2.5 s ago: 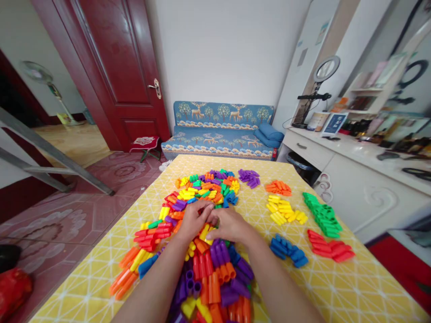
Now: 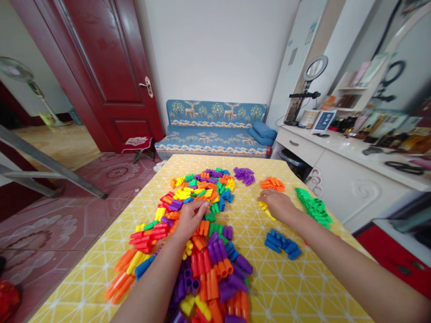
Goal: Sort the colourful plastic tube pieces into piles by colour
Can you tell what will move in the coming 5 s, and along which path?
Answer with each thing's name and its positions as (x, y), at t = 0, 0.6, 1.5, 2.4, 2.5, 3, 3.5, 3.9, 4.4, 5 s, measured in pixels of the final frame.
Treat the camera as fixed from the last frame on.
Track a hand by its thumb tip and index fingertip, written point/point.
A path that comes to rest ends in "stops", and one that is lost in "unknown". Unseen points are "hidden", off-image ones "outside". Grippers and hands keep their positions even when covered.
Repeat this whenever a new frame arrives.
blue tube piece: (218, 206) (223, 206) (226, 215) (288, 244) (289, 243) hidden hidden hidden hidden hidden
pile of blue tube pieces: (283, 244) (283, 244) (283, 244) (283, 244) (283, 244) (276, 245) (272, 239) (265, 232) (260, 230) (271, 232)
left hand: (209, 204)/(210, 213) (209, 204)/(212, 211) (214, 211)/(215, 207) stops
right hand: (271, 205)/(259, 204) (223, 208)/(221, 205) (227, 221)/(224, 209) (289, 254)/(291, 257) (288, 254)/(289, 258) (272, 255)/(266, 239) (265, 249)/(264, 229) (260, 239)/(256, 225) (252, 236)/(247, 221) (220, 260)/(218, 239)

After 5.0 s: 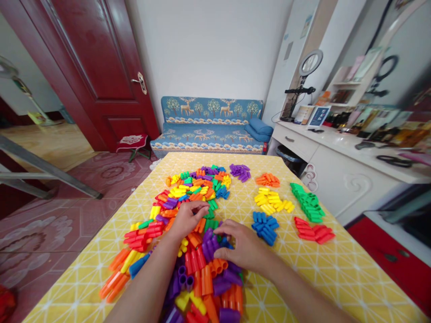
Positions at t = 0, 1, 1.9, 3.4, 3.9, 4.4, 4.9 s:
purple tube piece: (210, 247) (219, 207) (221, 210) (220, 209) (222, 204) (221, 206) (228, 202)
right hand: (215, 255)/(213, 235) (213, 210)/(213, 206) (216, 211)/(214, 207) (216, 210)/(215, 208) (220, 207)/(220, 198) (218, 209)/(217, 202) (230, 199)/(230, 195)

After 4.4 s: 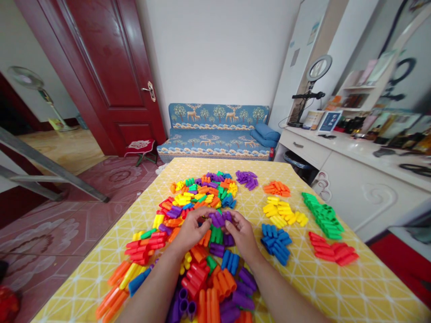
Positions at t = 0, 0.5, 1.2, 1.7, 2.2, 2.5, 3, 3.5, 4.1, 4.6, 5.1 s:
purple tube piece: (227, 217) (235, 212) (254, 175) hidden hidden hidden hidden hidden hidden hidden hidden
purple tube piece: (217, 220) (213, 216) (214, 215) (215, 215) (215, 213) (218, 219) (246, 185) (249, 184) hidden hidden hidden
blue tube piece: (228, 202) (228, 202) (228, 202) (228, 202) (228, 202) (228, 202) (228, 202) (228, 202) (228, 201) (232, 209) (283, 223)
right hand: (225, 220)/(224, 212) (237, 209)/(237, 206) (254, 171)/(255, 173) (250, 178)/(249, 175) (215, 225)/(218, 207) (217, 226)/(217, 212) (240, 190)/(245, 185) (244, 187)/(250, 182) (225, 215)/(223, 201) (229, 212)/(229, 205) (285, 226)/(277, 215)

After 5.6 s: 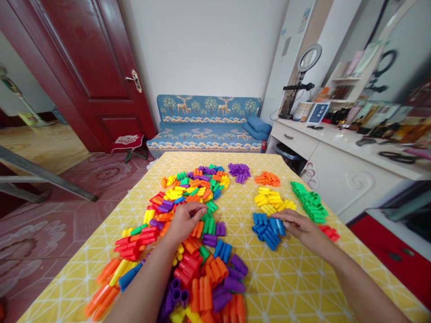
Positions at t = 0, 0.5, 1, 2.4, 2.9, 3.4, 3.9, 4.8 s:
blue tube piece: (223, 251) (223, 251) (223, 248) (272, 239) (274, 242) hidden hidden hidden
purple tube piece: (220, 229) (220, 229) (220, 229) (220, 229) (220, 229) (220, 227) (221, 224) (227, 213)
purple tube piece: (209, 240) (209, 240) (209, 240) (209, 240) (209, 240) (209, 240) (211, 241) (206, 211)
left hand: (206, 210)/(208, 211) (206, 210)/(208, 211) (206, 210)/(209, 210) (207, 210)/(208, 211) (206, 210)/(208, 211) (207, 211)/(209, 210) (213, 247)/(215, 231) (211, 214)/(212, 209)
right hand: (281, 222)/(271, 217) (258, 221)/(250, 218) (221, 257)/(221, 246) (275, 245)/(268, 234) (271, 244)/(266, 234) (220, 234)/(216, 223) (220, 230)/(215, 220) (222, 213)/(220, 209)

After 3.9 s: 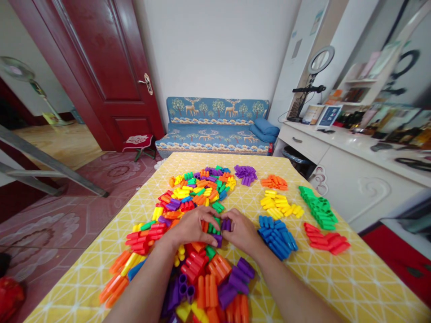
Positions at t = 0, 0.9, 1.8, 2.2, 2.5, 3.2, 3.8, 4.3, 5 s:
purple tube piece: (226, 225) (233, 214) (227, 217) (258, 180) (258, 177) (259, 174) hidden hidden hidden
purple tube piece: (216, 240) (212, 211) (221, 215) hidden hidden hidden hidden hidden hidden
left hand: (219, 247)/(221, 232) (217, 214)/(219, 210) stops
right hand: (226, 231)/(221, 221) (228, 214)/(226, 210) (219, 221)/(221, 212) (250, 180)/(252, 177) (253, 172)/(256, 173) (254, 178)/(255, 175) (256, 187)/(257, 180) (251, 186)/(254, 177) (218, 176)/(223, 172)

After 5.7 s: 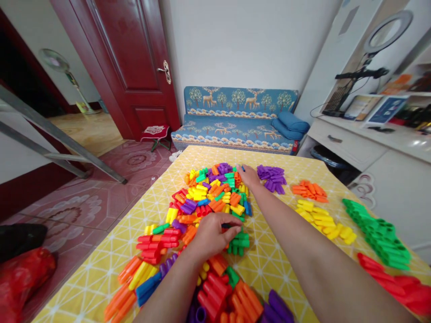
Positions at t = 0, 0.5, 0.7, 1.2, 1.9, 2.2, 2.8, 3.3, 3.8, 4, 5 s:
blue tube piece: hidden hidden hidden (237, 214) (223, 213) (222, 210) (224, 214) stops
yellow tube piece: hidden (238, 230) (238, 230) (238, 230) (249, 226) (249, 228) (252, 230) (255, 236) stops
left hand: (239, 229)/(245, 227) (237, 219)/(239, 225) (233, 213)/(234, 222) (232, 214)/(233, 206) (235, 218)/(233, 207) (232, 212)/(231, 205) (234, 216)/(232, 207) (234, 215)/(235, 210) stops
right hand: (237, 166)/(239, 165) (239, 174)/(228, 180) (235, 196)/(228, 193) (268, 222)/(261, 214) (243, 234)/(243, 211) (243, 231)/(244, 211) (245, 231)/(242, 213) (248, 235)/(241, 221) (246, 233)/(240, 223) stops

